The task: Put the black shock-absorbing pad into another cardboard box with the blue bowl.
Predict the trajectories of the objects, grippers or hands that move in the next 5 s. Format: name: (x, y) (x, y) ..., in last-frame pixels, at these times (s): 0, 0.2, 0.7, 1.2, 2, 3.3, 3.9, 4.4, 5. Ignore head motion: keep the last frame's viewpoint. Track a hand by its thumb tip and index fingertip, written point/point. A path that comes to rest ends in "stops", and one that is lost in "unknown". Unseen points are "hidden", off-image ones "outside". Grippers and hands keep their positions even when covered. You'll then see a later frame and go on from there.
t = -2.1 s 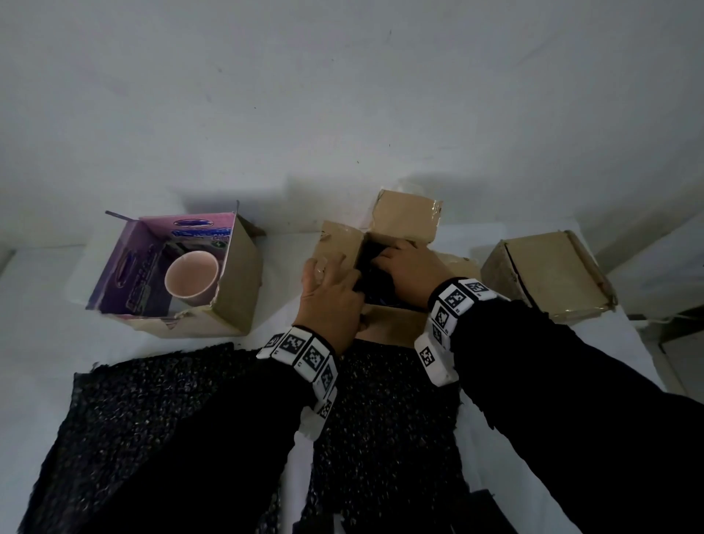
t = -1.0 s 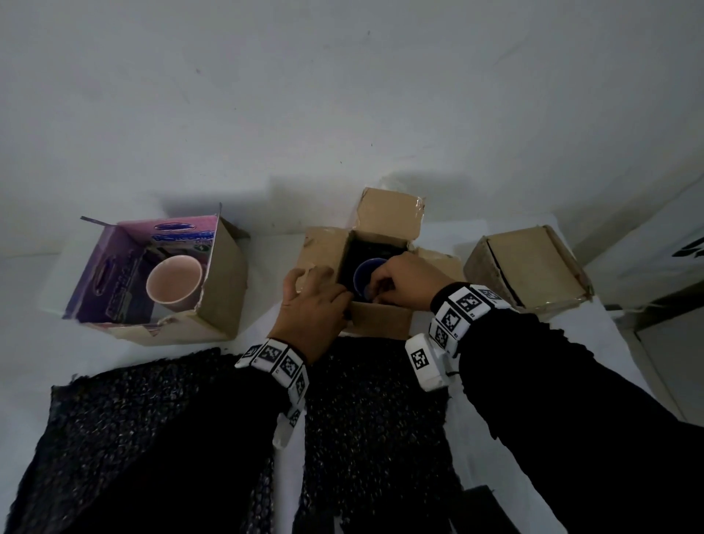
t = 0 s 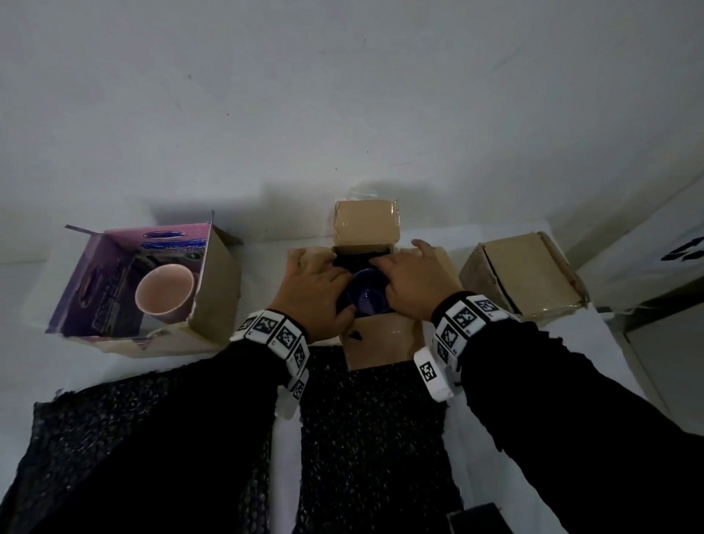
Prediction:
black bubble wrap pad: (376, 440) (376, 440) (376, 440) (376, 456) (409, 383) (388, 279) (379, 289) (395, 278) (387, 280)
left hand: (355, 307)/(350, 284) (353, 305)/(354, 276) (354, 313)/(353, 298) (361, 474)/(357, 421) (380, 409)/(361, 401) (362, 313)/(374, 283) (373, 299)/(375, 276) (364, 317)/(381, 309) (377, 325)/(378, 310)
right hand: (387, 285)/(373, 261) (383, 291)/(373, 264) (399, 279)/(383, 271) (389, 472)/(408, 418) (412, 430)/(423, 392) (418, 260)/(401, 255) (386, 299)/(379, 285) (406, 286)/(397, 264) (398, 272)/(392, 263)

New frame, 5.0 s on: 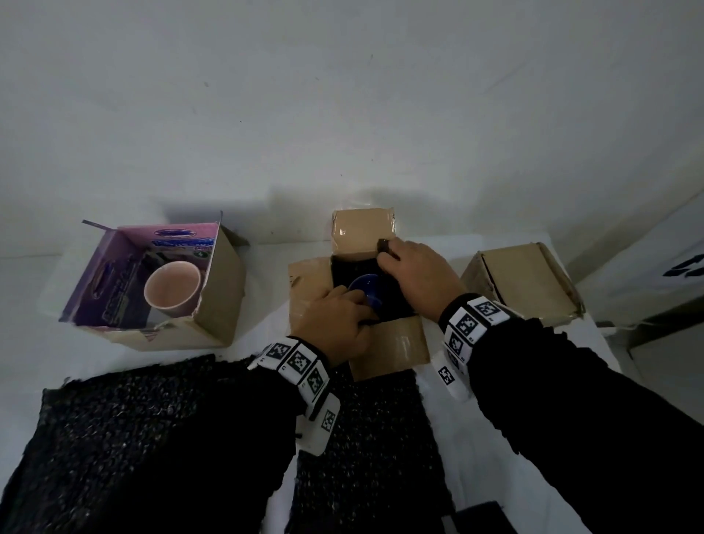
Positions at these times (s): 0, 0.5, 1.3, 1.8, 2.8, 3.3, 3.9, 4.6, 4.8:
small brown cardboard box with taped flaps: (372, 297) (374, 285) stops
black bubble wrap pad: (387, 284) (392, 268) (390, 268) (392, 269) (393, 270) (393, 267) (390, 265) (381, 265) (379, 262)
left hand: (375, 326)/(377, 312) (361, 320)/(363, 306) (361, 317)/(365, 305) (342, 312)/(344, 295) (362, 327)/(340, 324) (348, 315)/(344, 307) (348, 312)/(342, 310) (347, 331)/(338, 327) (349, 330)/(341, 325)
right hand: (397, 276)/(392, 267) (400, 288)/(403, 289) (393, 295)/(402, 290) (366, 319)/(376, 318) (368, 322)/(370, 321) (369, 313)/(370, 312) (369, 308)/(384, 308) (397, 284)/(398, 281) (397, 281)/(390, 274)

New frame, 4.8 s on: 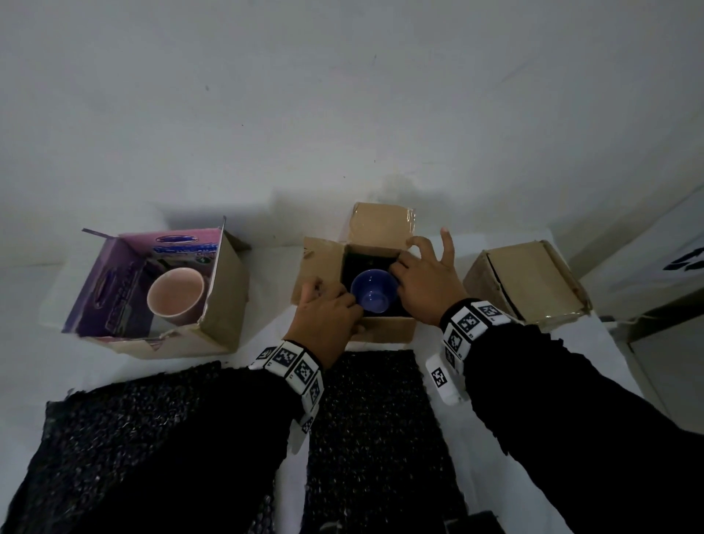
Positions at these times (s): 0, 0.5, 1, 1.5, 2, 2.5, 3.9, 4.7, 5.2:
small brown cardboard box with taped flaps: (376, 285) (373, 282) (374, 283) (371, 282) (371, 282) (374, 286) (378, 293) (379, 325) (379, 325)
black bubble wrap pad: (381, 440) (381, 440) (381, 440) (381, 440) (381, 440) (381, 440) (381, 440) (386, 487) (387, 361)
left hand: (357, 333)/(348, 328) (356, 333)/(351, 315) (355, 332)/(344, 323) (366, 319)/(354, 307) (367, 330)/(358, 321) (358, 304)/(357, 270) (364, 326)/(356, 310) (368, 412)/(334, 321) (358, 260)/(355, 272)
right hand: (403, 282)/(395, 275) (378, 318)/(390, 307) (385, 324)/(396, 311) (392, 322)/(371, 304) (388, 321)/(380, 318) (399, 283)/(396, 270) (410, 289)/(415, 284) (413, 416)/(419, 413) (426, 269)/(409, 244)

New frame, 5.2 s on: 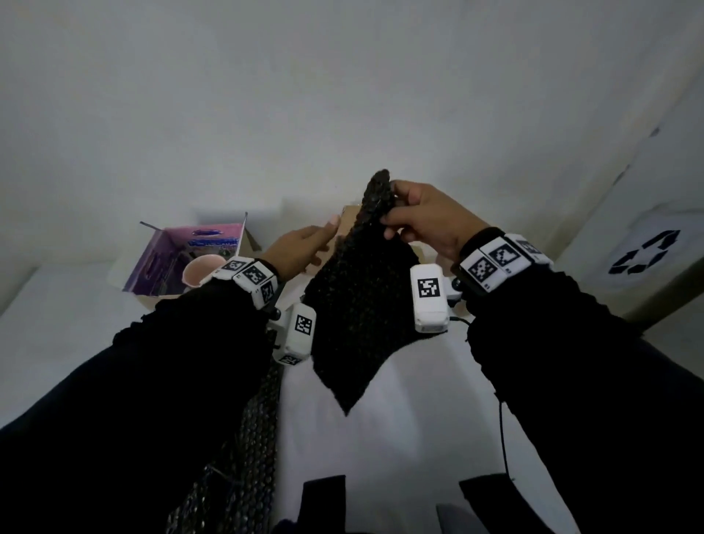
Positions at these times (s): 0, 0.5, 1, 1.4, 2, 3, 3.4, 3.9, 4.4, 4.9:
black bubble wrap pad: (363, 297) (365, 206) (354, 215) (357, 242) (368, 242) (361, 251) (363, 253) (362, 265) (356, 277) (356, 278)
left hand: (339, 214)/(340, 236) (323, 179)/(318, 173) (337, 234)/(327, 242) (347, 283)/(341, 285) (341, 289)/(338, 287) (355, 291)/(346, 281) (321, 211)/(305, 218) (334, 258)/(334, 234) (339, 253)/(335, 239) (346, 268)/(343, 253)
right hand: (383, 221)/(372, 205) (389, 151)/(394, 135) (381, 231)/(388, 226) (366, 289)/(370, 276) (369, 279)/(370, 272) (375, 252)/(388, 252) (392, 229)/(391, 196) (377, 256)/(381, 245) (372, 262)/(368, 259) (374, 262)/(371, 262)

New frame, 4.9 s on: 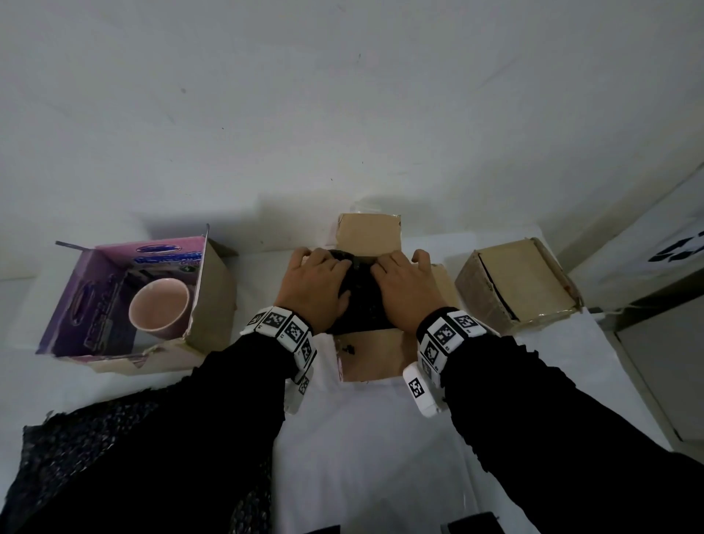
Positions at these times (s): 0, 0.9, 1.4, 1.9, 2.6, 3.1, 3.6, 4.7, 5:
black bubble wrap pad: (360, 293) (367, 300) (360, 300) (364, 297) (364, 299) (358, 297) (353, 295) (348, 304) (356, 308)
left hand: (349, 293)/(344, 269) (359, 298)/(336, 296) (350, 321)/(332, 305) (350, 363)/(341, 344) (346, 352)/(338, 350) (341, 350)/(340, 342) (343, 348)/(340, 343) (348, 354)/(341, 342) (343, 360)/(338, 337)
right hand: (386, 284)/(380, 281) (382, 295)/(408, 300) (378, 309)/(379, 301) (364, 354)/(369, 338) (357, 352)/(384, 329) (375, 319)/(394, 275) (371, 308)/(380, 275) (344, 302)/(340, 292) (364, 303)/(344, 293)

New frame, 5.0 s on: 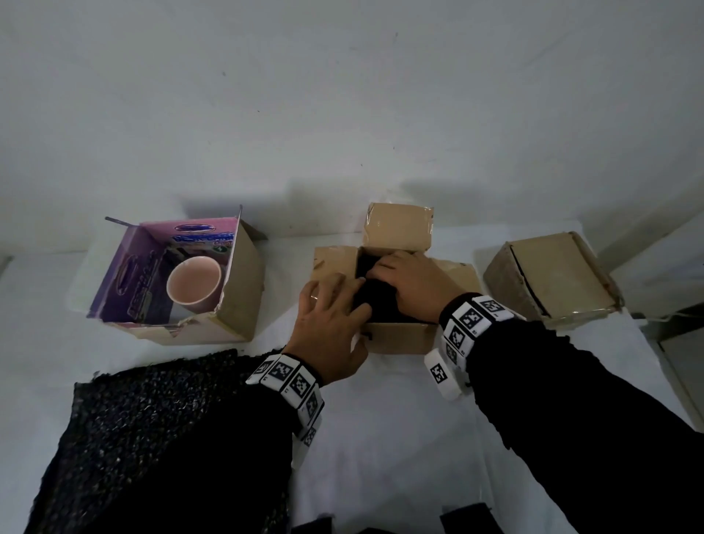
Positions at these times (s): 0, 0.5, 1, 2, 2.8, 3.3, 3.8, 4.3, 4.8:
small brown cardboard box with taped flaps: (394, 288) (396, 289) (400, 298) (388, 295) (390, 298) (390, 294) (397, 308) (403, 313) (396, 302)
black bubble wrap pad: (380, 294) (389, 283) (400, 296) (387, 291) (391, 293) (392, 295) (412, 313) (412, 313) hidden
left hand: (364, 344)/(361, 321) (370, 340)/(363, 317) (380, 316)/(373, 270) (364, 315)/(356, 294) (380, 346)/(369, 330) (357, 335)/(362, 330) (369, 321)/(352, 301) (365, 340)/(379, 300) (376, 350)/(380, 326)
right hand: (388, 290)/(368, 278) (386, 308)/(393, 309) (430, 302)/(428, 292) (410, 294)/(407, 288) (392, 334)/(394, 319) (402, 335)/(404, 330) (430, 306)/(440, 303) (432, 283)/(447, 268) (457, 321)/(419, 312)

